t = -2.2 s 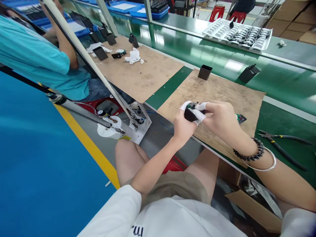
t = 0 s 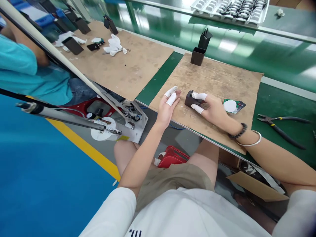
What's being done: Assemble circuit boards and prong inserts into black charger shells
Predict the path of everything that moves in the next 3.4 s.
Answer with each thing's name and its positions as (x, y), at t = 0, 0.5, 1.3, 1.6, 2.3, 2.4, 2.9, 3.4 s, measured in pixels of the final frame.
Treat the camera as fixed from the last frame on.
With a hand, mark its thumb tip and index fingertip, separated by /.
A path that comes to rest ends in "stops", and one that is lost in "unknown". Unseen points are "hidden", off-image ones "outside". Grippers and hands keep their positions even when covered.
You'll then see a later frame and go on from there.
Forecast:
black charger shell with circuit board and prong insert: (192, 100) (193, 101) (188, 107) (184, 104) (283, 49) (285, 60) (266, 57) (266, 57)
empty black charger shell: (197, 57) (197, 57) (197, 57) (197, 57) (197, 57) (199, 57) (207, 68) (184, 94)
left hand: (175, 93)/(178, 88) (200, 111)/(182, 87) (189, 103)/(179, 91) (170, 94)/(185, 102) (203, 71)/(193, 54) (209, 62)/(192, 48) (214, 75)/(207, 59) (192, 101)/(185, 87)
right hand: (193, 105)/(191, 96) (192, 100)/(198, 98) (199, 99)/(204, 101) (193, 98)/(199, 103) (275, 48)/(281, 45) (276, 55)/(281, 53) unknown

